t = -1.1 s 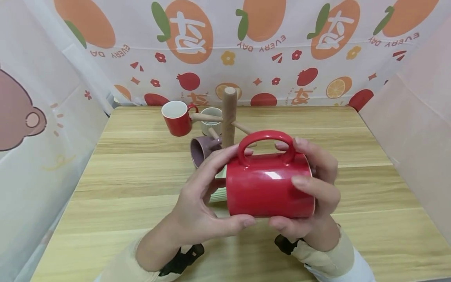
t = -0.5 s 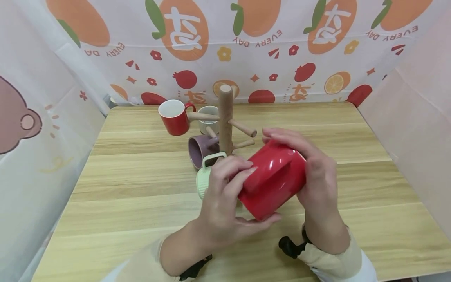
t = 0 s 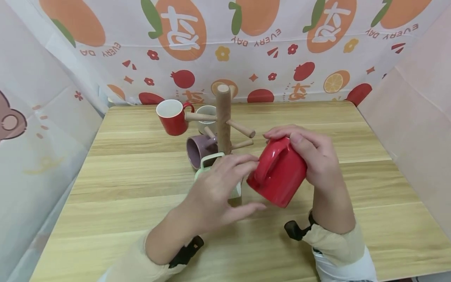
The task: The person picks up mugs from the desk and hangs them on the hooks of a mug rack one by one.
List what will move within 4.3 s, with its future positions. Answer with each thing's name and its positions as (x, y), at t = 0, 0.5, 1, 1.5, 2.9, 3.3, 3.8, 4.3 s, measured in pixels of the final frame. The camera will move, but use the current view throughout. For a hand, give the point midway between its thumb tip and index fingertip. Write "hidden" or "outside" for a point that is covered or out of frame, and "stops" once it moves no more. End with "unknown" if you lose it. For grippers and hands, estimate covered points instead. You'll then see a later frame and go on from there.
red mug: (279, 172) (278, 150) (268, 153) (258, 155) (250, 155) stops
left hand: (249, 185) (207, 137) (220, 137) (217, 140) stops
right hand: (270, 138) (263, 125) (253, 130) (242, 132) (226, 133) (227, 132) stops

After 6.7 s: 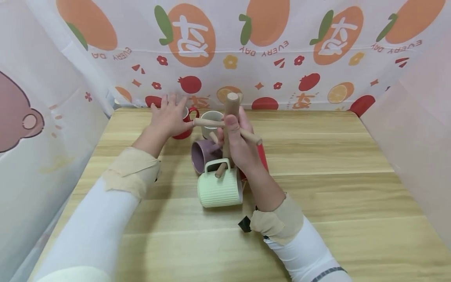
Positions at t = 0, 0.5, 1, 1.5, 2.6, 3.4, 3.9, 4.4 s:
red mug: (182, 125) (185, 126) (183, 125) (166, 103) (166, 148) (245, 180) (253, 167) (250, 160)
left hand: (178, 109) (178, 112) (175, 114) (146, 87) (136, 124) (223, 170) (234, 156) (232, 151)
right hand: (214, 117) (215, 118) (215, 117) (213, 117) (251, 137) (252, 187) (257, 157) (250, 146)

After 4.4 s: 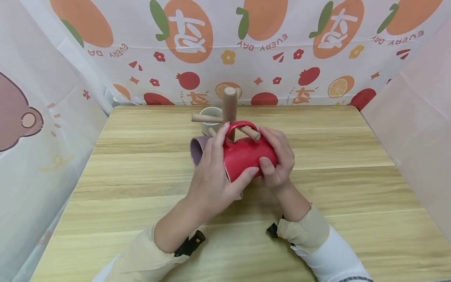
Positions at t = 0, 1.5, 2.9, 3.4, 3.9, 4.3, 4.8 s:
red mug: (248, 157) (243, 158) (232, 160) (232, 160) (246, 160) (260, 156) (262, 154)
wooden mug rack: (230, 118) (230, 118) (224, 115) (223, 118) (226, 126) (237, 131) (237, 129)
left hand: (231, 148) (204, 139) (209, 128) (208, 125) (218, 133) (233, 144) (235, 144)
right hand: (249, 143) (242, 134) (189, 116) (196, 113) (204, 124) (219, 137) (220, 136)

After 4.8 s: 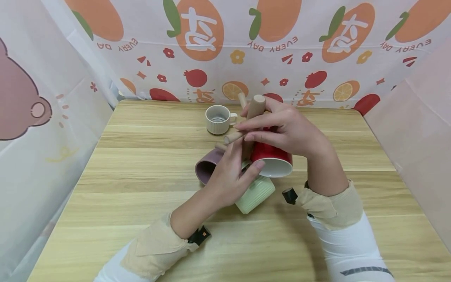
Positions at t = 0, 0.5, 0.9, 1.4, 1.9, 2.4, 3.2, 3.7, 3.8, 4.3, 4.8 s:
white ribbed mug: (218, 120) (218, 120) (218, 120) (218, 120) (218, 120) (218, 120) (225, 119) stops
left hand: (246, 144) (246, 148) (246, 149) (247, 148) (244, 147) (211, 132) (221, 112) unknown
right hand: (233, 136) (244, 109) (254, 117) (252, 124) stops

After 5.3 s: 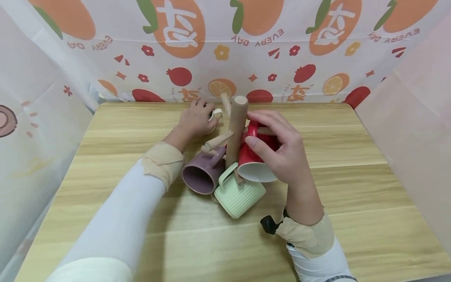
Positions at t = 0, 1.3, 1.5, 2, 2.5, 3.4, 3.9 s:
white ribbed mug: (211, 116) (179, 158) (192, 159) (202, 157) (209, 154) (211, 158) (211, 159)
left hand: (203, 112) (174, 142) (185, 143) (198, 136) (205, 132) (204, 139) (204, 140)

